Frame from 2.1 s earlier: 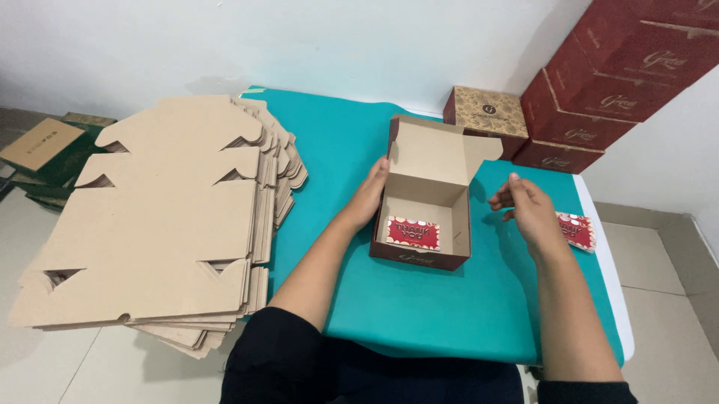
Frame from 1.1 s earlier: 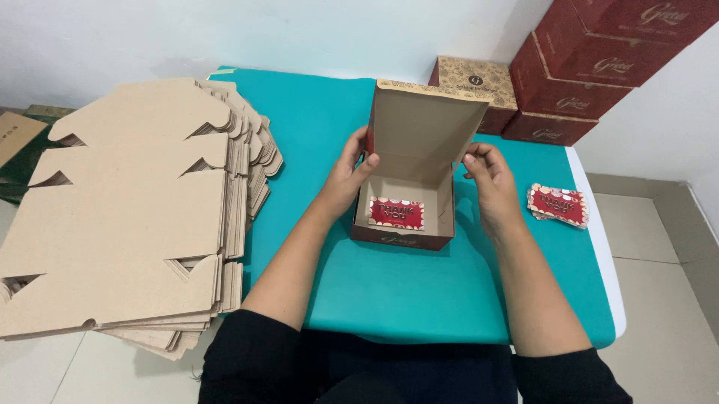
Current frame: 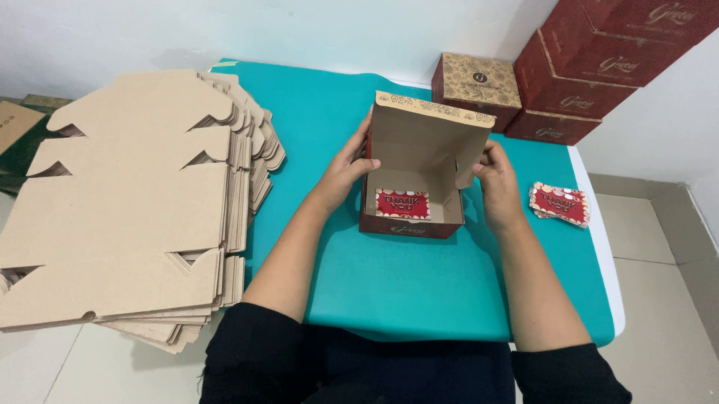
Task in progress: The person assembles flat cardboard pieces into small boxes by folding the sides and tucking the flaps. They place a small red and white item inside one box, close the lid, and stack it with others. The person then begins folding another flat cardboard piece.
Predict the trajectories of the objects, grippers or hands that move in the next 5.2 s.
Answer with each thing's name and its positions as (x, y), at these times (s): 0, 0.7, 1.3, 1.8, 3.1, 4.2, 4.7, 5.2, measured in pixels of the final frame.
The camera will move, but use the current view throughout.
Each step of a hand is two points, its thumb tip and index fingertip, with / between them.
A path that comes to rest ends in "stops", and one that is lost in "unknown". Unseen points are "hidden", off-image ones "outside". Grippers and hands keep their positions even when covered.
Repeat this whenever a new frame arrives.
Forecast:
red gift box with patterned tan lid: (418, 180) (419, 179) (416, 178) (416, 178) (416, 172) (415, 172) (423, 148) (517, 63)
left hand: (385, 164)/(378, 110) (384, 164)/(378, 111) (385, 166)/(378, 110) (386, 167)/(378, 112) (399, 188)/(392, 138) (394, 192)/(393, 134) (423, 174)/(381, 130) (466, 85)/(460, 47)
right hand: (474, 169)/(468, 149) (478, 166)/(469, 147) (471, 175)/(467, 154) (470, 176)/(466, 154) (459, 187)/(456, 142) (454, 191)/(452, 148) (462, 183)/(480, 141) (537, 98)/(557, 85)

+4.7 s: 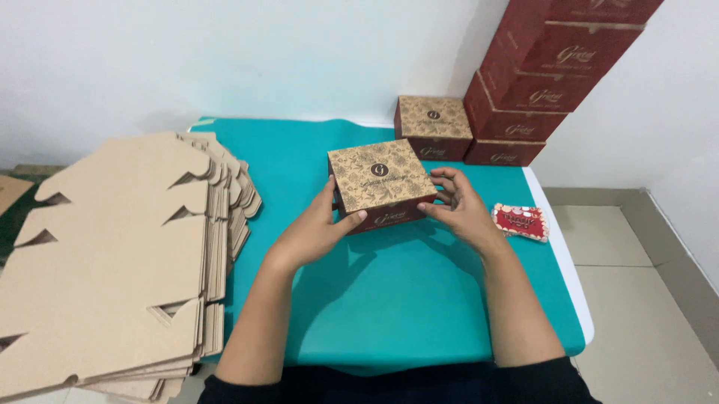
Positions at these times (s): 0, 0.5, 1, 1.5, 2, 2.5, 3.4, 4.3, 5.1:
red gift box with patterned tan lid: (381, 184) (453, 104) (452, 105) (444, 105) stops
flat die-cut cardboard box blank: (101, 264) (101, 264) (101, 264) (101, 264) (73, 267) (41, 284) (366, 267) (381, 258) (381, 257)
left hand: (380, 207)/(343, 171) (416, 124)/(408, 93) (412, 124)/(405, 100) (280, 204)/(286, 184) (40, 372)/(39, 330) outside/(28, 359) (342, 317)/(356, 302) (383, 385)/(358, 315) (382, 351)/(357, 316)
right hand: (427, 210)/(439, 171) (482, 129)/(497, 116) (467, 137)/(473, 142) (297, 242)/(292, 224) (178, 337)/(166, 324) (140, 340)/(148, 331) (459, 322)/(447, 304) (411, 346)/(414, 318) (419, 338)/(416, 314)

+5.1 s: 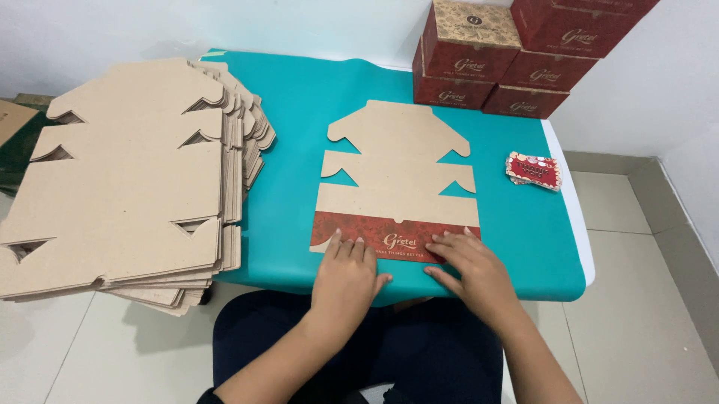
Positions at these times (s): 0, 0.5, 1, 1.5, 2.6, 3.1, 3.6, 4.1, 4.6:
flat die-cut cardboard box blank: (397, 187) (400, 163) (408, 166) (400, 164) (401, 163) (400, 162) (400, 164) (400, 173) (429, 161)
left hand: (390, 280)/(368, 248) (367, 199)/(372, 193) (394, 177)/(388, 143) (387, 195)/(375, 156) (393, 200)/(376, 156) (377, 200)/(363, 147) (369, 201)/(349, 141) (375, 170)/(342, 110) (382, 178)/(371, 141)
right hand: (427, 269)/(425, 247) (445, 211)/(439, 202) (432, 155)/(422, 143) (408, 171)/(406, 134) (416, 208)/(414, 145) (422, 208)/(431, 139) (434, 209)/(437, 145) (445, 164)/(437, 161) (470, 147)/(462, 143)

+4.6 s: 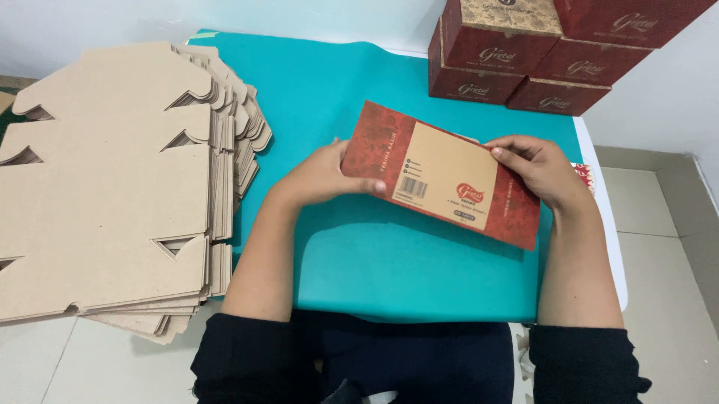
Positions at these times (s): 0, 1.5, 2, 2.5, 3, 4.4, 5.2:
flat die-cut cardboard box blank: (447, 175) (423, 162) (422, 162) (424, 166) (425, 167) (435, 157) (401, 212)
left hand: (392, 195)/(380, 147) (380, 212)/(372, 154) (378, 212)/(369, 146) (378, 213)/(368, 150) (429, 222)/(417, 137) (372, 207)/(335, 117) (302, 265)/(329, 241)
right hand: (493, 155)/(484, 149) (402, 225)/(406, 157) (391, 224)/(408, 146) (447, 240)/(452, 157) (447, 240)/(452, 162) (547, 154)/(512, 109) (341, 288)/(348, 227)

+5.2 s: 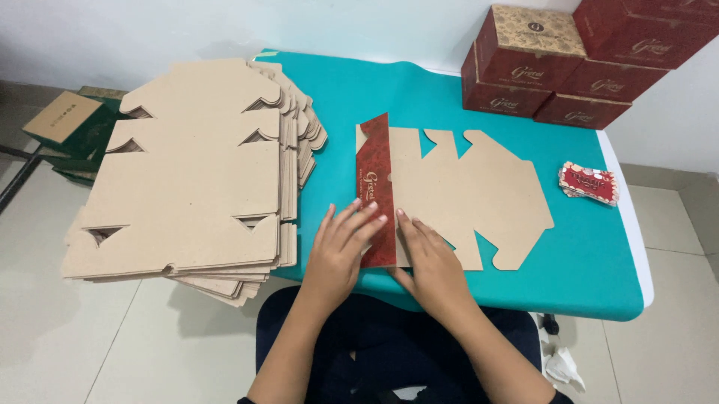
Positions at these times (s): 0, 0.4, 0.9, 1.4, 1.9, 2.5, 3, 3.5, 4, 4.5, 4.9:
flat die-cut cardboard box blank: (447, 196) (446, 199) (436, 200) (431, 197) (431, 196) (432, 197) (437, 192) stops
left hand: (361, 238)/(386, 217) (385, 242)/(402, 233) (354, 237)/(346, 212) (335, 225)/(335, 222) (351, 258)/(345, 224) (343, 242)/(343, 226) (343, 241)/(345, 233) (350, 244)/(359, 231) (356, 248)/(358, 228) (432, 258)/(448, 214) (429, 261)/(434, 226)
right hand: (388, 266)/(398, 210) (383, 277)/(399, 230) (371, 285)/(373, 240) (369, 268)/(365, 244) (359, 262)/(356, 245) (374, 268)/(369, 241) (397, 210)/(388, 198) (373, 238)/(368, 232) (436, 237)/(427, 233) (459, 257)/(452, 215) (457, 274)/(452, 240)

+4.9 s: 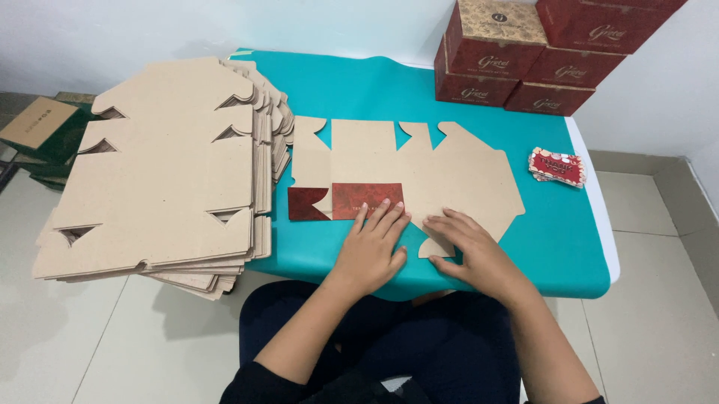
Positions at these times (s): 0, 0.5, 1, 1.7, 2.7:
left hand: (403, 250)/(408, 216) (398, 260)/(410, 222) (411, 261)/(414, 229) (410, 260)/(412, 230) (451, 263)/(433, 223)
right hand: (430, 261)/(424, 228) (433, 202)/(433, 202) (428, 216)/(431, 205) (437, 256)/(446, 236) (476, 232)/(502, 204)

